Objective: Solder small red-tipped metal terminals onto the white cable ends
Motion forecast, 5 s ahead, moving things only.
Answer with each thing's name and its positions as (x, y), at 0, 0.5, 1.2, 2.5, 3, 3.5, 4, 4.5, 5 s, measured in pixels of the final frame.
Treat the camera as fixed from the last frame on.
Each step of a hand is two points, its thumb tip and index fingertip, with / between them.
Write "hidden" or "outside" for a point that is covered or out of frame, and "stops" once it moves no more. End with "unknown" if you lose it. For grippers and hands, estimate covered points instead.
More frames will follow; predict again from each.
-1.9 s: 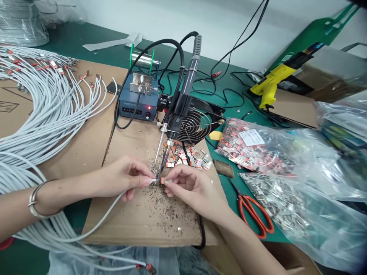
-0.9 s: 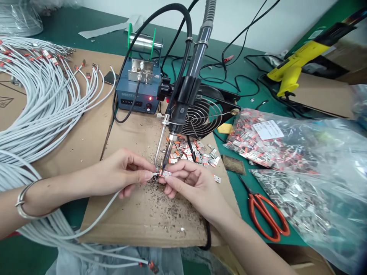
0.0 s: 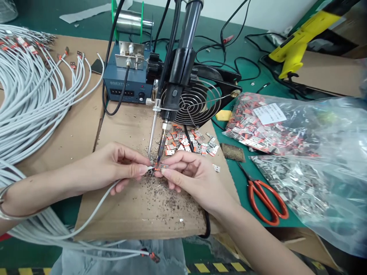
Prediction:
white cable: (99, 205) (97, 207) (94, 211) (93, 213) stops
left hand: (150, 171)/(154, 175) (149, 171)/(150, 175) (148, 171)/(147, 176) (144, 173)/(145, 178) stops

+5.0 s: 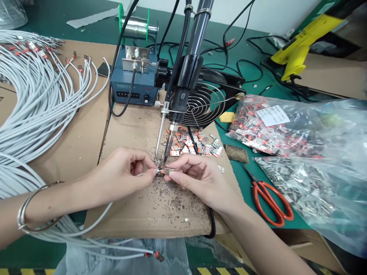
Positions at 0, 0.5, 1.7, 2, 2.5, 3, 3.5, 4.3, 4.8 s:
white cable: (105, 212) (112, 211) outside hidden hidden hidden hidden hidden hidden
red-tipped metal terminal: (167, 172) (165, 173) outside hidden hidden hidden hidden hidden hidden
white cable: hidden hidden hidden hidden (6, 102) hidden outside outside outside
left hand: (155, 173)/(155, 178) (155, 174)/(154, 183) outside unknown

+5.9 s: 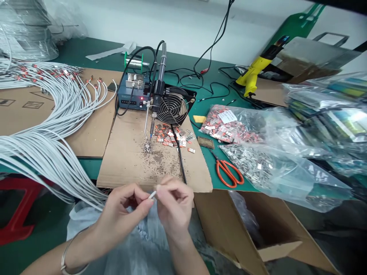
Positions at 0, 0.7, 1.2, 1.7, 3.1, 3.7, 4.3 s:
white cable: (151, 196) (147, 194) (144, 192) (139, 191) (140, 188) (141, 190) hidden
red-handled scissors: (226, 170) (226, 170) (222, 168) (216, 187) (162, 217) (162, 213) (220, 164)
left hand: (150, 199)/(143, 210) (147, 196)/(141, 207) (145, 192)/(142, 199) (141, 194)/(148, 191) (140, 188)/(149, 188) (143, 188)/(150, 190) (126, 195)/(124, 202)
right hand: (161, 184)/(163, 196) (151, 191)/(155, 203) (220, 167)/(221, 164) (207, 193)/(203, 181) (170, 237)/(159, 201) (168, 221)/(157, 203) (220, 157)/(218, 154)

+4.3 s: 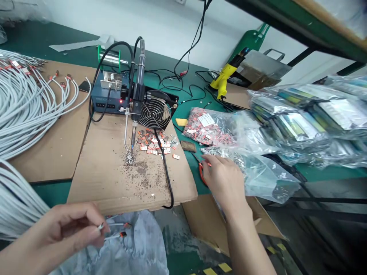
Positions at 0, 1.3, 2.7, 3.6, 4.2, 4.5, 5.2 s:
red-tipped metal terminal: (176, 157) (134, 154) stops
left hand: (102, 231)/(99, 240) (130, 159)/(127, 162) (130, 157)/(128, 159) (130, 157)/(125, 162) (127, 159)/(124, 163) stops
right hand: (202, 161)/(200, 158) (131, 154)/(135, 155) stops

